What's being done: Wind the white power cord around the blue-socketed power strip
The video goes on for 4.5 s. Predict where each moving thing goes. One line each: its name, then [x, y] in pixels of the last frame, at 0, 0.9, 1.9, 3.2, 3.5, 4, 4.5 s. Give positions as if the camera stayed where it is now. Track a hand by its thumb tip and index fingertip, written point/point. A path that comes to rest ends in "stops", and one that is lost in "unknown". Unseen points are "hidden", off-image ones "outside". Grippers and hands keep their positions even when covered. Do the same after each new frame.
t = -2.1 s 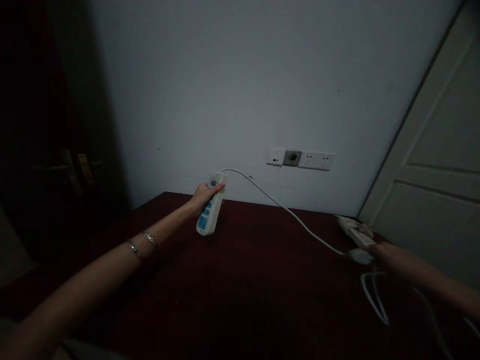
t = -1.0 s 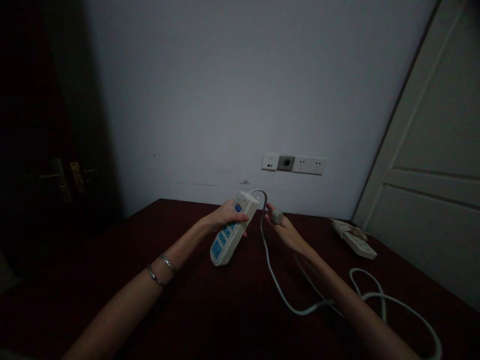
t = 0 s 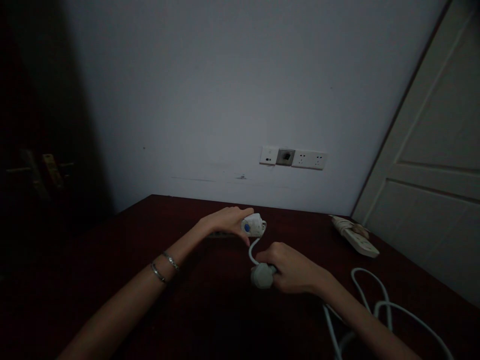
white power strip with blue sockets: [236, 227] [259, 249] [234, 227] [254, 247] [254, 245] [235, 224] [246, 233]
white power cord with plug: [262, 274] [322, 272] [271, 267] [297, 275] [293, 265] [276, 269] [275, 282]
left hand: [247, 242]/[250, 222] [277, 276]/[277, 245] [253, 242]/[252, 217] [265, 276]/[279, 214] [267, 274]/[279, 211] [256, 230]/[256, 206] [260, 249]/[263, 214]
right hand: [274, 275]/[271, 276] [281, 237]/[284, 237] [280, 266]/[272, 267] [282, 243]/[282, 246] [278, 246]/[287, 259] [276, 269]/[271, 267] [274, 278]/[281, 289]

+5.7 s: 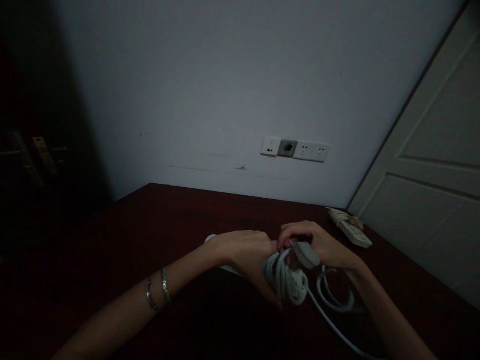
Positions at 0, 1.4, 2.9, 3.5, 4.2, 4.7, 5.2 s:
white power strip with blue sockets: [263, 266] [262, 248] [246, 215] [239, 217] [229, 223] [242, 242] [254, 261]
white power cord with plug: [309, 275] [308, 282] [284, 267] [273, 263] [267, 249] [283, 254] [285, 269]
left hand: [279, 310]/[274, 273] [265, 265]/[276, 231] [263, 230]/[255, 197] [249, 227]/[244, 201] [243, 230]/[244, 205] [255, 255]/[264, 230] [266, 294]/[277, 249]
right hand: [285, 255]/[284, 254] [286, 232]/[287, 241] [266, 244]/[265, 245] [275, 267]/[271, 264] [267, 255]/[262, 255] [280, 258]/[281, 263] [279, 265]/[288, 262]

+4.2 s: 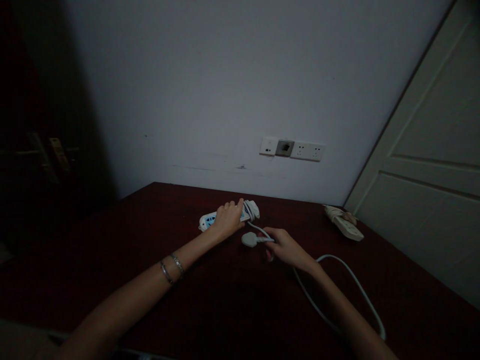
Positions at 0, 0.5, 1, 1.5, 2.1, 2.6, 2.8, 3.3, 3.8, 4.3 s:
white power strip with blue sockets: [229, 216] [241, 233] [251, 248] [246, 239] [233, 207] [223, 209] [239, 226] [259, 247] [241, 212] [236, 205]
white power cord with plug: [264, 238] [277, 241] [279, 253] [288, 262] [283, 267] [315, 246] [326, 188] [311, 182] [302, 246] [261, 263]
left hand: [242, 222]/[243, 200] [253, 244]/[261, 222] [262, 275]/[273, 238] [257, 265]/[258, 236] [247, 217]/[240, 202] [241, 221]/[235, 206] [255, 250]/[251, 227] [279, 289]/[272, 241] [256, 236]/[256, 188] [249, 220]/[248, 195]
right hand: [264, 243]/[259, 243] [274, 244]/[276, 249] [273, 250]/[282, 248] [282, 236]/[290, 232] [282, 248]/[270, 255] [310, 252]/[298, 246] [320, 188]/[310, 192] [309, 185]/[302, 187] [287, 225]/[288, 232] [265, 263]/[268, 266]

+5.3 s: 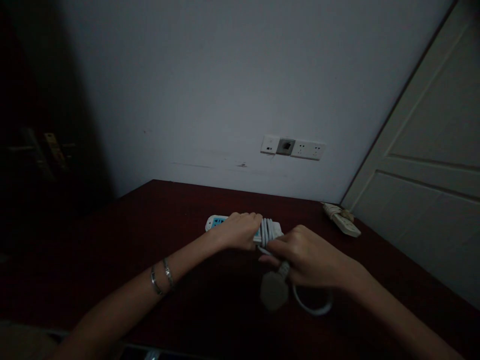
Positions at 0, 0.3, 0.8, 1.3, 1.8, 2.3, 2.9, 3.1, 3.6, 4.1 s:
white power strip with blue sockets: [245, 229] [251, 244] [249, 233] [257, 234] [263, 234] [257, 249] [256, 237] [255, 228] [248, 206] [247, 214]
white power cord with plug: [279, 278] [283, 241] [278, 230] [285, 232] [290, 233] [287, 238] [299, 240] [298, 250] [272, 247] [264, 272]
left hand: [258, 245]/[261, 227] [261, 256]/[266, 240] [258, 246]/[264, 228] [261, 247]/[271, 221] [248, 227]/[253, 216] [242, 241]/[246, 227] [244, 241]/[245, 223] [245, 239]/[245, 219] [246, 224]/[244, 215] [238, 229]/[233, 216]
right hand: [267, 261]/[275, 263] [286, 234]/[283, 242] [274, 230]/[269, 226] [276, 231]/[273, 229] [285, 235]/[281, 233] [282, 242]/[275, 240] [280, 230]/[284, 228] [283, 228]/[289, 230] [275, 257]/[276, 248] [278, 280]/[265, 275]

